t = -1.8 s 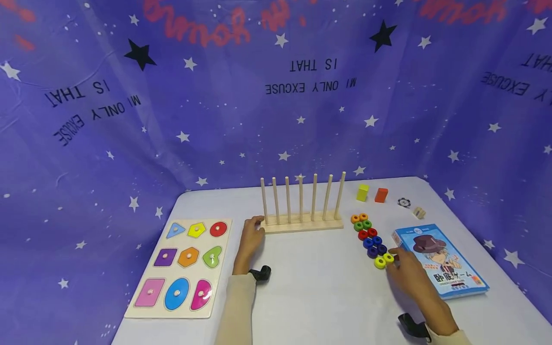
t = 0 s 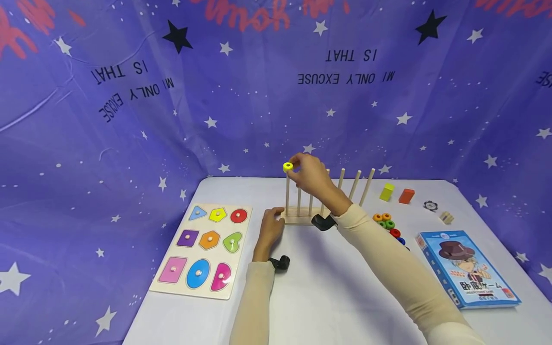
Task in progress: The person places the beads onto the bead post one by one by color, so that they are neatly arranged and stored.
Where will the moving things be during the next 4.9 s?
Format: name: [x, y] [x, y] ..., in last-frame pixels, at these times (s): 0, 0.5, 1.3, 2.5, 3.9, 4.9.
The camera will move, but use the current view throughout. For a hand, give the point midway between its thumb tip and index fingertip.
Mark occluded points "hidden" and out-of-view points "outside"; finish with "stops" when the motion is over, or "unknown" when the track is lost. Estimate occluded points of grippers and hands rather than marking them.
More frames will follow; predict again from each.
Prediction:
yellow ring bead: [288, 167] [288, 212] stops
yellow ring bead: hidden hidden [401, 262] [295, 166] [288, 208] [288, 208]
right hand: [287, 168] [331, 171] [402, 266] [294, 167] [398, 220] [408, 241]

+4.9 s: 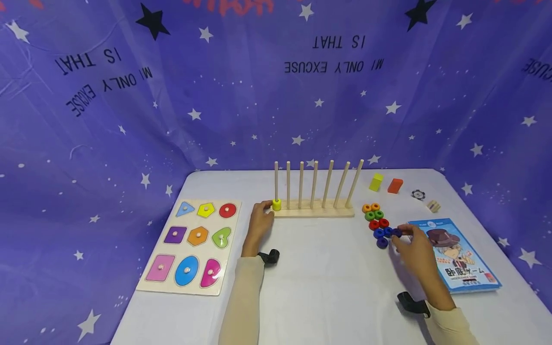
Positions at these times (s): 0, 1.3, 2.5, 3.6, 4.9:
purple ring bead: [397, 233] [289, 157] [288, 206] stops
purple ring bead: [382, 242] [382, 242] [382, 242] [373, 224] [289, 160]
right hand: [396, 232] [286, 158] [381, 204] [373, 225] [287, 160]

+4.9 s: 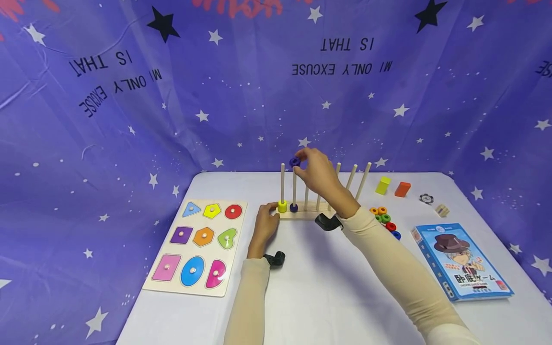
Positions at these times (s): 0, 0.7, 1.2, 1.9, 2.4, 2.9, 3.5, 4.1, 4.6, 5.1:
purple ring bead: [295, 162] [294, 203] stops
blue ring bead: [396, 235] [396, 235] [396, 235] [396, 233] [371, 190] [316, 162] [307, 173] [306, 208] stops
right hand: [294, 162] [363, 175] [399, 228] [397, 233] [372, 191] [317, 164] [309, 163] [357, 172] [387, 227] [384, 239]

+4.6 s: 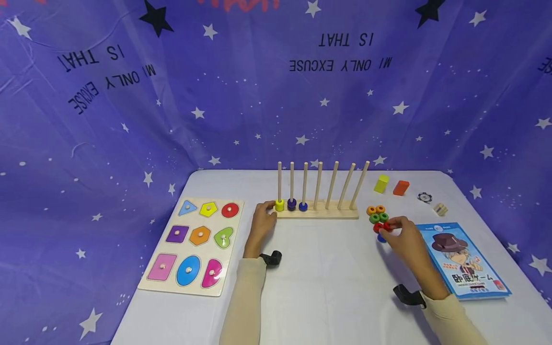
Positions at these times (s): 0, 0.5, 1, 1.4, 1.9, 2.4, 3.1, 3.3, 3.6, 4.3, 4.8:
blue ring bead: [381, 238] [380, 236] [378, 213] [345, 166] [307, 160] [303, 201] stops
red ring bead: [387, 226] [387, 226] [387, 226] [387, 226] [387, 226] [387, 226] [387, 226] [388, 225] [389, 225] [390, 211] [361, 161]
right hand: [386, 226] [382, 239] [379, 213] [344, 168] [306, 160] [315, 160] [390, 208] [389, 221] [390, 227] [391, 211] [360, 162]

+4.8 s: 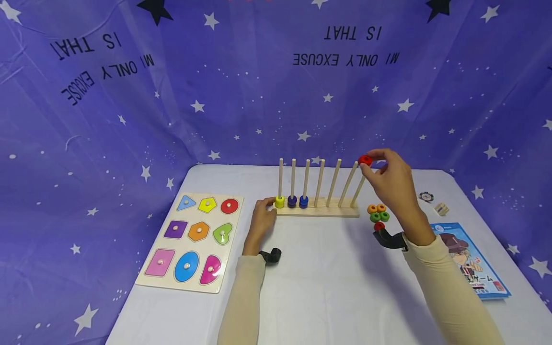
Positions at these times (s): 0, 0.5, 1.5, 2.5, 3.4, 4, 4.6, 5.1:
red ring bead: [365, 160] [326, 156] [316, 204] stops
red ring bead: [379, 226] [379, 226] [379, 226] [380, 227] [355, 158] [325, 158] [316, 200] [316, 200]
right hand: [364, 161] [325, 157] [372, 166] [381, 229] [354, 159] [323, 160] [377, 170] [389, 212]

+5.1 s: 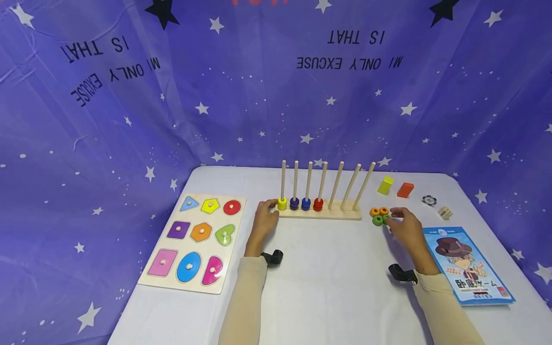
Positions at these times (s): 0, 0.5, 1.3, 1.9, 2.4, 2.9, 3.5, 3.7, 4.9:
green ring bead: [386, 219] [389, 218] [353, 157] [339, 170] [330, 206] stops
green ring bead: [378, 220] [378, 220] [378, 220] [378, 220] [378, 220] [378, 219] [380, 212] [380, 195] [331, 201]
right hand: [391, 215] [391, 218] [354, 158] [346, 159] [387, 188] [380, 222] [382, 213] [382, 196] [362, 159]

